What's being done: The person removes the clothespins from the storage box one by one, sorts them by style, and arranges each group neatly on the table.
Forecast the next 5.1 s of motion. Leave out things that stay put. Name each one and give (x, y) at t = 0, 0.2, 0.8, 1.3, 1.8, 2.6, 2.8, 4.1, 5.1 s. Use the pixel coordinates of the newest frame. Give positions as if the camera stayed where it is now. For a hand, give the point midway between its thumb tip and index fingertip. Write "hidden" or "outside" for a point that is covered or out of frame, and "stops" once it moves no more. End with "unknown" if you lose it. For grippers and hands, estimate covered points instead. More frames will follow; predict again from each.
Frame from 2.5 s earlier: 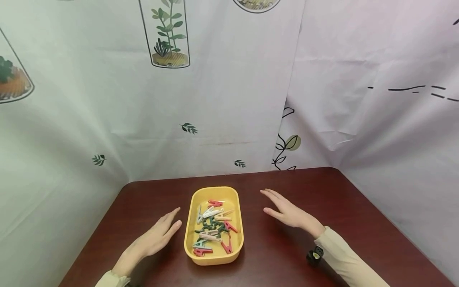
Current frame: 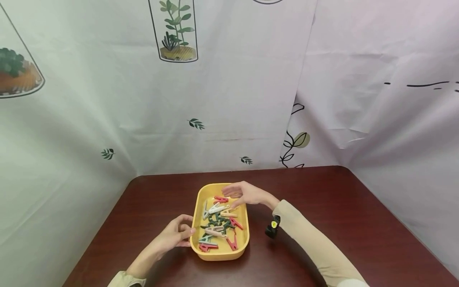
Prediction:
white clothespin: (216, 209) (216, 209) (216, 209) (216, 209) (217, 209) (216, 210) (216, 210) (230, 195) (252, 188)
right hand: (222, 201) (220, 203) (214, 207) (213, 209) (213, 213) (212, 213) (214, 213) (227, 197) (250, 189)

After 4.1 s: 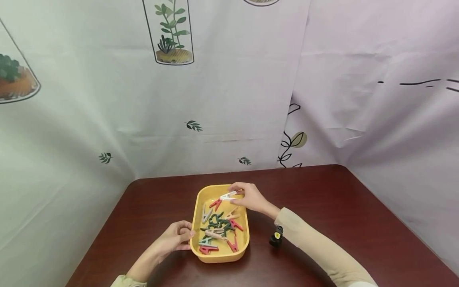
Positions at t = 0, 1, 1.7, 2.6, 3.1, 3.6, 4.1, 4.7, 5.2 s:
white clothespin: (228, 196) (251, 189) (262, 193) (270, 197) (264, 198) stops
right hand: (225, 198) (248, 189) (257, 195) (262, 201) (261, 191) (253, 189) (245, 188) (237, 188) (228, 200)

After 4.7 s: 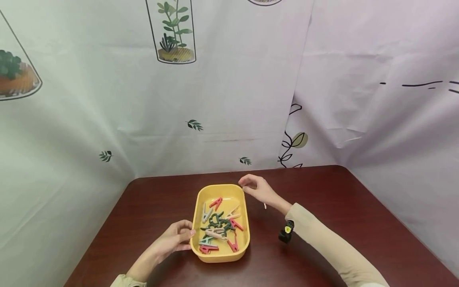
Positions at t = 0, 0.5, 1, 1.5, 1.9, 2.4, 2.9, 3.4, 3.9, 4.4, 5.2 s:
pale orange clothespin: (233, 214) (233, 214) (233, 214) (233, 214) (233, 214) (229, 213) (232, 215) (232, 218) (229, 217) (223, 208) (233, 200)
right hand: (237, 188) (228, 199) (226, 208) (226, 215) (227, 216) (227, 217) (220, 218) (224, 220) (224, 222) (219, 212) (230, 204)

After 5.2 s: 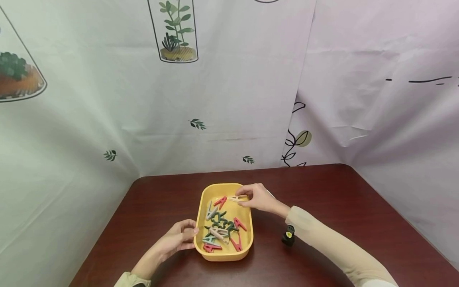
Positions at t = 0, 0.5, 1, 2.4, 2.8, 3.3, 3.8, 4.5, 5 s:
pale orange clothespin: (236, 199) (247, 196) (257, 195) (279, 194) stops
right hand: (233, 203) (242, 200) (252, 198) (275, 195) (277, 195) (277, 195) (283, 187) (271, 186) (259, 189)

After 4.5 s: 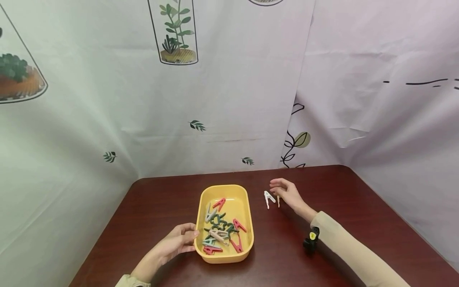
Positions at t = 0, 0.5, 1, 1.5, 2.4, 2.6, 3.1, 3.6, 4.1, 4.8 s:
right hand: (271, 187) (259, 190) (246, 196) (234, 211) (221, 234) (218, 239) (216, 241) (213, 240) (212, 236) (215, 228)

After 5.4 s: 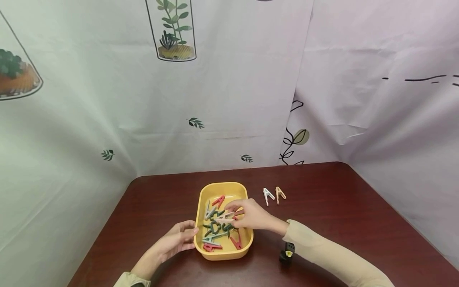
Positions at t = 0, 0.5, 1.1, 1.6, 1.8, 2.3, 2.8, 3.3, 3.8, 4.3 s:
beige clothespin: (224, 218) (231, 210) (242, 204) (248, 200) (252, 199) (263, 194) (274, 190) (285, 190) (291, 191) (292, 192)
right hand: (225, 219) (231, 212) (242, 206) (248, 202) (252, 202) (264, 197) (275, 192) (285, 192) (292, 193) (294, 194)

